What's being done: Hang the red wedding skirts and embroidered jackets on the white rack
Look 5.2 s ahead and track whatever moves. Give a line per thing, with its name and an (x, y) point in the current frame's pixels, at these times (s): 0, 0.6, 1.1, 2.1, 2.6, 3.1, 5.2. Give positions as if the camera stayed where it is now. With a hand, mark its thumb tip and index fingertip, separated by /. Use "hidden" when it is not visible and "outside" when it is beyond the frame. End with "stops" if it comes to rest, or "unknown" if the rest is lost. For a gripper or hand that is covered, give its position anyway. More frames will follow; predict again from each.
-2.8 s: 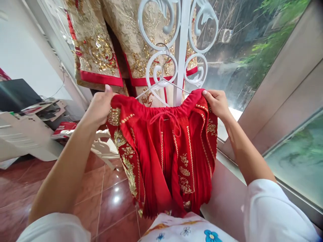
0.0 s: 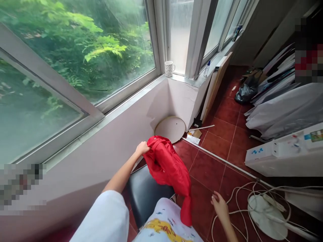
red jacket with gold embroidery: (169, 168) (138, 203) hidden hidden hidden hidden hidden
left hand: (152, 146)/(150, 147) outside unknown
right hand: (214, 196)/(212, 192) (116, 178)/(103, 176) unknown

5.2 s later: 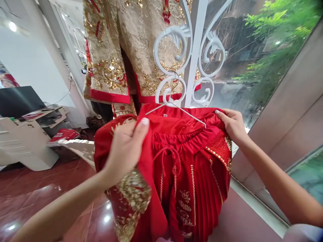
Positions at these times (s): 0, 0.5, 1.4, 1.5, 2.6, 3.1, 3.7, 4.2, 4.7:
red jacket with gold embroidery: (136, 151) (141, 153) (156, 149) (159, 149) (179, 147) (176, 145) (186, 158) (177, 163) (177, 165)
left hand: (145, 123)/(136, 142) (220, 117)/(208, 109) (223, 114)/(215, 116) (225, 111)/(217, 114) unknown
right hand: (216, 113)/(212, 116) (211, 107)/(210, 113) unknown

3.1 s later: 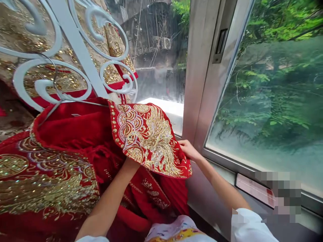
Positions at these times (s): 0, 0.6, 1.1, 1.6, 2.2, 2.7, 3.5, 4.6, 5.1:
red jacket with gold embroidery: (101, 151) (100, 166) (103, 172) (102, 175) (110, 160) (113, 162) (127, 158) (91, 183) (108, 178)
left hand: (140, 135)/(145, 130) (105, 174)/(111, 163) (25, 149)/(37, 145) outside/(24, 174) (63, 209)/(62, 214) (112, 185)/(112, 201) (117, 184)/(121, 186) unknown
right hand: (176, 144)/(172, 147) (185, 144)/(185, 139) (128, 112)/(130, 116) (128, 115)/(134, 121) (146, 157)/(144, 148) (135, 157)/(140, 150) (92, 217)/(109, 214) (115, 191)/(118, 201) (168, 138)/(168, 134)

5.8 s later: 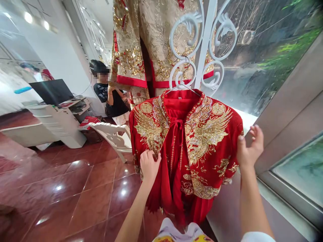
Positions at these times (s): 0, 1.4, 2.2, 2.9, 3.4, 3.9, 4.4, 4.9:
red jacket with gold embroidery: (182, 141) (182, 142) (182, 138) (183, 139) (181, 136) (181, 133) (179, 126) (180, 127)
left hand: (158, 154)/(153, 153) (172, 131)/(167, 131) (181, 134)/(177, 134) (182, 157)/(184, 154) (165, 173)/(162, 173) (176, 179)/(178, 180) (159, 184)/(161, 186) (162, 194)/(161, 191)
right hand: (242, 136)/(259, 125) (189, 132)/(194, 136) (187, 134)/(189, 138) (179, 150)/(183, 158) (191, 164)/(195, 166) (178, 171)/(180, 177) (188, 188)/(196, 190) (190, 193)/(191, 191)

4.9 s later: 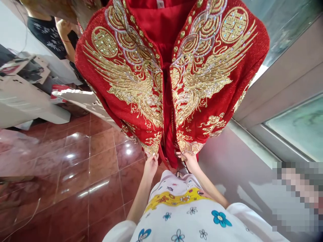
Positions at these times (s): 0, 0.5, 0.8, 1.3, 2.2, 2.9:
red jacket with gold embroidery: (169, 84) (169, 83) (168, 86) (169, 86) (167, 88) (167, 91)
left hand: (155, 155)/(154, 154) (158, 154)/(155, 154) (166, 153)/(163, 151) (173, 151)/(173, 149) (171, 154)/(168, 152) (169, 156)/(166, 152)
right hand: (182, 152)/(182, 151) (178, 154)/(180, 152) (175, 157)/(178, 151) (176, 155)/(178, 153) (174, 153)/(175, 152) (169, 153)/(172, 153)

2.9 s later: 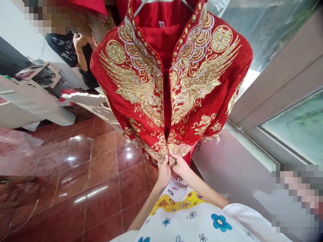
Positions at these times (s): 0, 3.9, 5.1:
red jacket with gold embroidery: (168, 94) (164, 105) (165, 98)
left hand: (168, 155)/(165, 151) (171, 152)/(170, 152) (99, 58)/(98, 68)
right hand: (168, 152)/(171, 153) (166, 65)/(162, 71) (224, 46)/(226, 57)

